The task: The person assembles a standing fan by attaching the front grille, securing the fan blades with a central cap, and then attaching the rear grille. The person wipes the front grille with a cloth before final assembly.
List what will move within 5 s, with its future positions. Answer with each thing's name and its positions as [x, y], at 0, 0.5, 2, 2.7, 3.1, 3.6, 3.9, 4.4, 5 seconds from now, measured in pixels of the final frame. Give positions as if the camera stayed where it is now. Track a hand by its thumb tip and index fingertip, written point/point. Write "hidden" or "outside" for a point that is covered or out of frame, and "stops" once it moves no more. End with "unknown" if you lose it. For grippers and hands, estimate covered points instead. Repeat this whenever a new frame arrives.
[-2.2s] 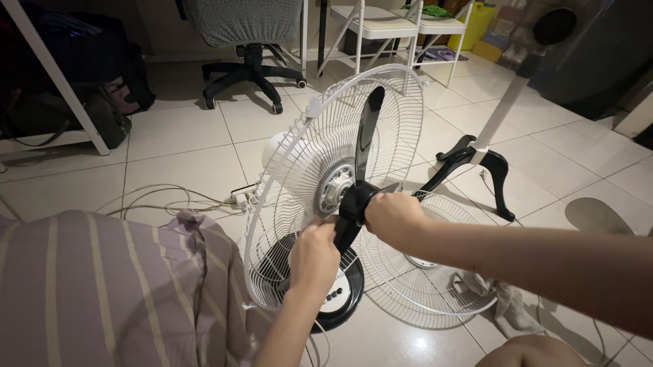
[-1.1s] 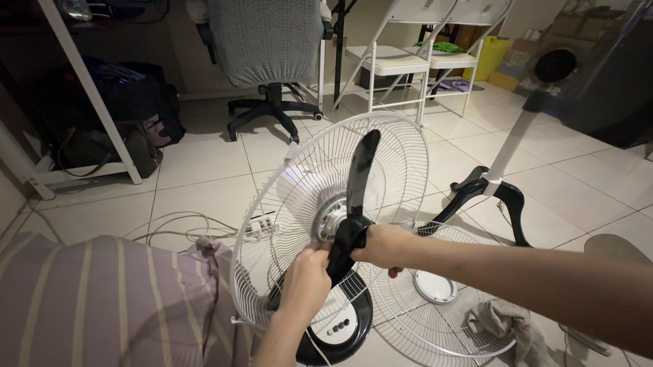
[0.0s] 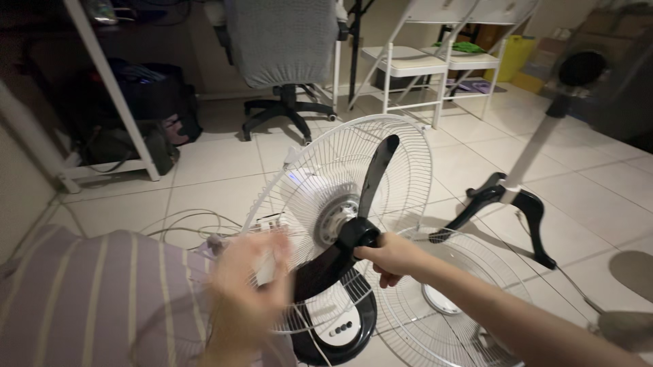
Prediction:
white desk fan with black base: [335, 224] [334, 231] [355, 246] stops
black three-blade propeller: [355, 230] [355, 230] [355, 230] [370, 248] [370, 252] stops
black blade cap: [367, 240] [368, 250] [382, 257] [384, 257] [383, 263] stops
left hand: [280, 249]/[280, 240] [296, 182]/[298, 191] [301, 255]/[281, 204] [378, 317]/[346, 264] [352, 306]/[347, 261] stops
right hand: [359, 252]/[371, 265] [359, 259]/[377, 267] [377, 274]/[393, 285] [377, 272]/[393, 285] [378, 276]/[392, 292] [372, 286]/[397, 292] [372, 289]/[397, 291] [381, 264]/[376, 292] [376, 277]/[393, 297]

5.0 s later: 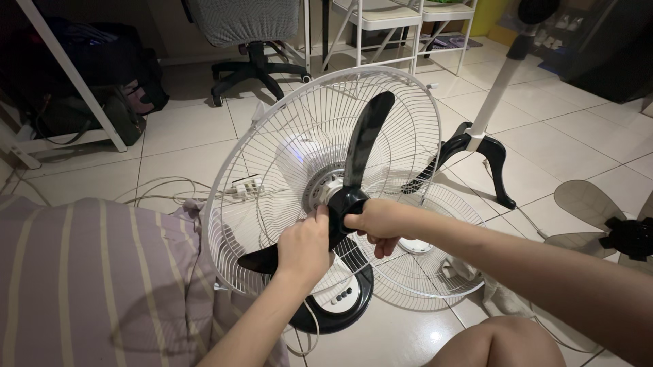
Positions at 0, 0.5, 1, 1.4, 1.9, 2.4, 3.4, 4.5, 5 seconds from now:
white desk fan with black base: [324, 194] [322, 193] [325, 196] [320, 189] [318, 180] [319, 175] stops
black three-blade propeller: [347, 203] [345, 202] [335, 179] stops
black blade cap: [356, 212] [353, 214] [344, 188] stops
white front fan grille: [420, 245] [420, 245] [420, 245] [420, 245] [420, 245] [420, 245] [442, 238] [415, 273] [380, 271]
off-white cloth: [485, 287] [485, 287] [485, 287] [485, 287] [485, 287] [493, 257] [508, 252] [592, 177] [650, 326]
left hand: [324, 250]/[321, 210] [332, 250]/[319, 206] [269, 271]/[202, 268] [282, 246]/[193, 248] [275, 219]/[194, 210] [325, 256]/[277, 257] [365, 267]/[343, 240] [389, 247]/[371, 277] [358, 241]/[360, 272]
right hand: [350, 221]/[367, 238] [342, 227]/[373, 246] [360, 286]/[355, 279] [352, 311]/[339, 284] [353, 287]/[341, 260] [452, 272]/[452, 263] [443, 284]/[425, 281] [607, 167]/outside [392, 258]/[401, 235]

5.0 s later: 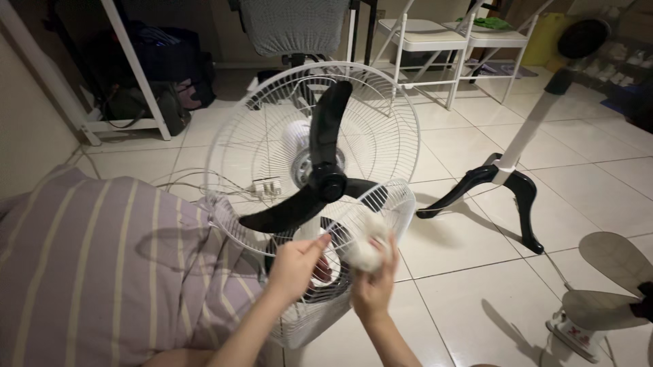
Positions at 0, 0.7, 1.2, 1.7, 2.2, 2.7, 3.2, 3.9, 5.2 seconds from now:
white front fan grille: [342, 267] [354, 280] [356, 257] [371, 261] [349, 253] [346, 275] [342, 292] [342, 272] [330, 267]
off-white cloth: [367, 243] [404, 223] [438, 174] [413, 284] [460, 252] [427, 251] [373, 241] [380, 291] [417, 214]
left hand: [327, 236]/[326, 267] [329, 259]/[331, 291] [323, 250]/[322, 284] [277, 270]/[274, 303] [213, 251]/[227, 242] [337, 234]/[315, 266] [297, 240]/[300, 278] [310, 256]/[277, 290] [270, 245]/[269, 283]
right hand: [361, 260]/[375, 240] [408, 246]/[410, 223] [427, 212]/[431, 191] [463, 242]/[433, 231] [482, 205]/[459, 211] [375, 213]/[384, 219] [410, 248]/[411, 227] [403, 285]/[371, 278] [400, 230]/[397, 224]

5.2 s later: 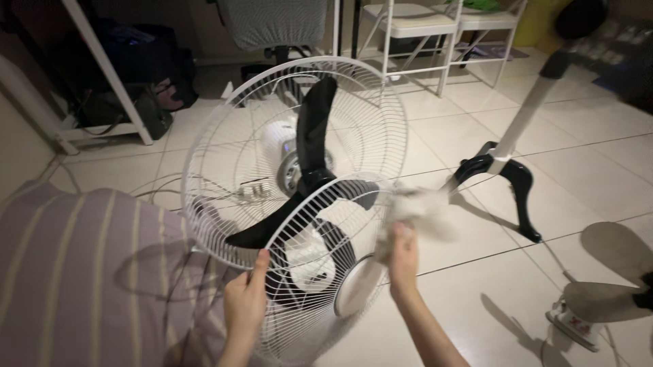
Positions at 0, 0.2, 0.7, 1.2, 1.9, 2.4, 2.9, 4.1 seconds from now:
white front fan grille: [329, 273] [352, 265] [358, 254] [360, 228] [350, 239] [363, 228] [367, 217] [330, 256]
off-white cloth: [416, 214] [297, 255] [382, 291] [354, 307] [355, 210] [412, 247] [385, 260] [436, 261]
left hand: [265, 253]/[267, 292] [269, 251]/[273, 291] [282, 253]/[287, 276] [275, 258]/[287, 279] [282, 245]/[297, 272] [303, 249]/[316, 268] [310, 251]/[318, 274] [268, 230]/[260, 266]
right hand: [400, 228]/[397, 221] [327, 275]/[323, 250] [398, 281]/[381, 281] [367, 291]/[345, 289] [377, 261]/[375, 231] [380, 282]/[387, 261] [379, 253]/[373, 251] [293, 240]/[315, 203]

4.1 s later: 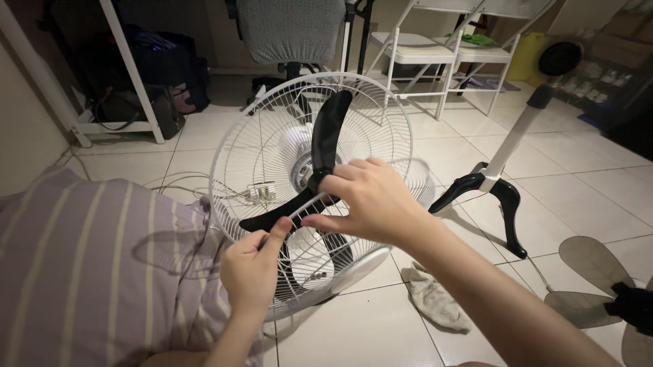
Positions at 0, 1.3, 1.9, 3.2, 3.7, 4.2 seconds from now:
white front fan grille: [342, 245] [358, 265] [350, 225] [350, 221] [369, 224] [365, 240]
left hand: [288, 219]/[276, 252] [220, 216]/[217, 212] [207, 222]/[217, 223] [226, 212]/[239, 222] [244, 214]/[256, 235] [243, 234]/[251, 242]
right hand: [312, 226]/[332, 197] [434, 210]/[436, 224] [460, 185]/[444, 195] [418, 247]/[403, 244] [430, 254]/[412, 243] [443, 261]/[412, 256]

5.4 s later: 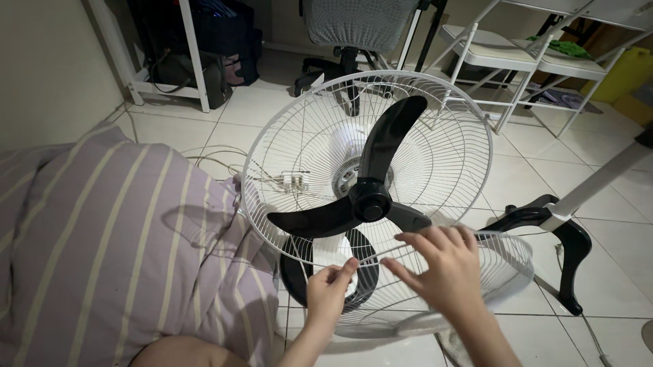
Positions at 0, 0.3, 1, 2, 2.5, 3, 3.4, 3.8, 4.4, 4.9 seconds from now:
white front fan grille: [428, 291] [425, 279] [376, 224] [380, 200] [381, 177] [373, 188] [369, 192] [368, 192] [365, 193] [371, 194]
left hand: [353, 264]/[350, 286] [349, 279]/[348, 284] [247, 203]/[257, 227] [238, 233]/[266, 223] [258, 217]/[238, 211] [261, 222]/[237, 217] [259, 222]/[236, 216] [259, 222]/[236, 215] [258, 215]/[241, 213] [308, 175]/[255, 126]
right hand: [380, 260]/[401, 235] [389, 257]/[416, 246] [495, 189]/[510, 173] [524, 196]/[495, 199] [530, 173]/[502, 168] [503, 189]/[487, 180] [495, 195]/[484, 188] [494, 196]/[484, 190] [489, 198]/[482, 186] [492, 203]/[490, 190]

